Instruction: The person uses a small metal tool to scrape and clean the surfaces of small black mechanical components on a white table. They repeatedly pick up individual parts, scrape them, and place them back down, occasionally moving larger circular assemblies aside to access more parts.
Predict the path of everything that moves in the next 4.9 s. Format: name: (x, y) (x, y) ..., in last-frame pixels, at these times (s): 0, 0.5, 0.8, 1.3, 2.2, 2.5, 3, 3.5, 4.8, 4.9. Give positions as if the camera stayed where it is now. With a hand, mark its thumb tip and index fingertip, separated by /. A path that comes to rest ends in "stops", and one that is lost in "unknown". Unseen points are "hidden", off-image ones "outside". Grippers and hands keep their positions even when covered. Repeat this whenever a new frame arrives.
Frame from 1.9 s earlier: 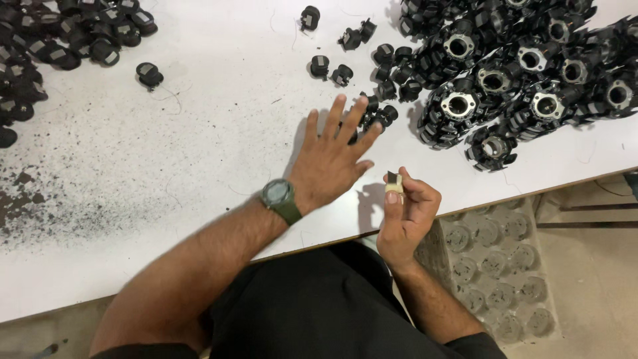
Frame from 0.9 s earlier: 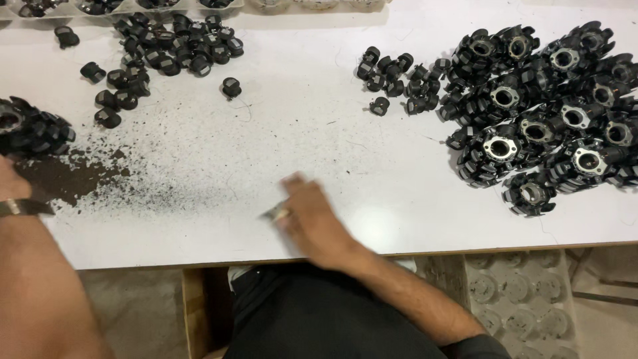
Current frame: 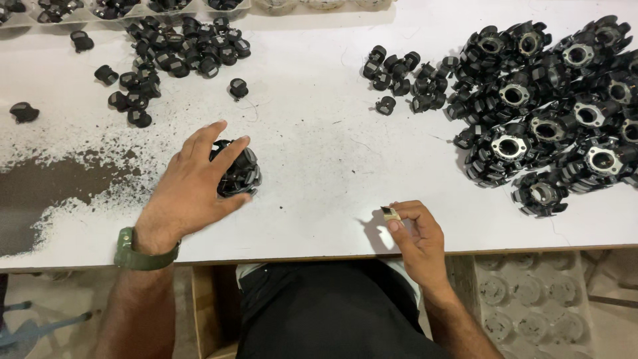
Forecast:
small metal scraper blade with taped grip: (390, 214) (392, 216) (365, 210) (361, 225) (356, 235) stops
black circular stator with metal hub: (231, 166) (326, 218) (333, 221) (338, 221) (336, 228) stops
left hand: (250, 200)/(244, 139) (342, 243)/(323, 184) (343, 237)/(327, 221) (330, 240)/(329, 220) (336, 233)/(335, 224) (336, 228)/(333, 224) (334, 228)/(333, 221) (339, 228)/(335, 224) (329, 228)/(324, 212) (333, 226)/(328, 211)
right hand: (392, 223)/(392, 218) (389, 223)/(394, 214) (360, 227)/(364, 216) (355, 226)/(359, 214) (349, 236)/(353, 226) (349, 235)/(354, 225) stops

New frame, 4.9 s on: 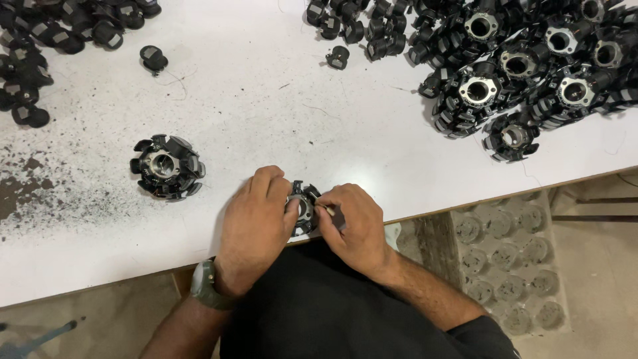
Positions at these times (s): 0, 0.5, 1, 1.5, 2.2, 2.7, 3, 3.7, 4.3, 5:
small metal scraper blade with taped grip: (327, 208) (329, 203) (329, 205) (325, 215) (323, 217) (320, 214) (326, 205) (335, 192) (332, 211) (326, 222)
black circular stator with metal hub: (298, 207) (300, 208) (300, 207) (305, 211) (304, 211) (306, 211) (314, 205) (396, 122) stops
black circular stator with metal hub: (164, 166) (164, 166) (164, 166) (164, 166) (164, 166) (164, 166) (164, 166) (290, 201) (299, 212) (300, 214)
left hand: (297, 203)/(288, 188) (300, 204)/(291, 195) (290, 205)/(292, 193) (294, 202)/(293, 192) (292, 211)/(289, 206) (291, 211)/(290, 207) (285, 207)/(279, 197) (320, 211)/(278, 173) (303, 213)/(296, 207) (304, 218)/(303, 210)
right hand: (319, 209)/(323, 200) (321, 203)/(324, 194) (319, 205)/(323, 196) (315, 216)/(318, 206) (315, 218)/(317, 207) (313, 215)/(316, 208) (324, 204)/(326, 195) (341, 201)/(346, 190) (325, 214)/(327, 204) (319, 222)/(321, 211)

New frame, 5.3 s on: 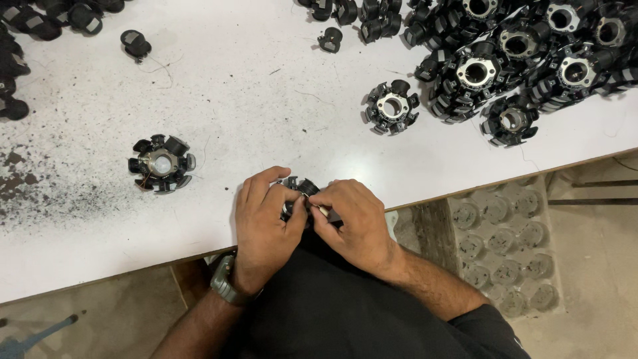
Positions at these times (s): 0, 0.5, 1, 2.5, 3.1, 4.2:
small metal scraper blade with taped grip: (320, 208) (320, 212) (340, 177) (328, 199) (323, 210) (347, 134)
black circular stator with metal hub: (294, 203) (294, 204) (296, 202) (300, 206) (302, 206) (334, 124)
left hand: (300, 202)/(294, 200) (298, 203)/(294, 201) (298, 211)/(322, 179) (297, 207)/(297, 194) (292, 198)/(291, 190) (230, 211)/(207, 201)
right hand: (314, 210)/(315, 199) (312, 211)/(313, 201) (350, 188)/(347, 183) (321, 198)/(322, 190) (312, 210)/(313, 199) (342, 144)/(343, 135)

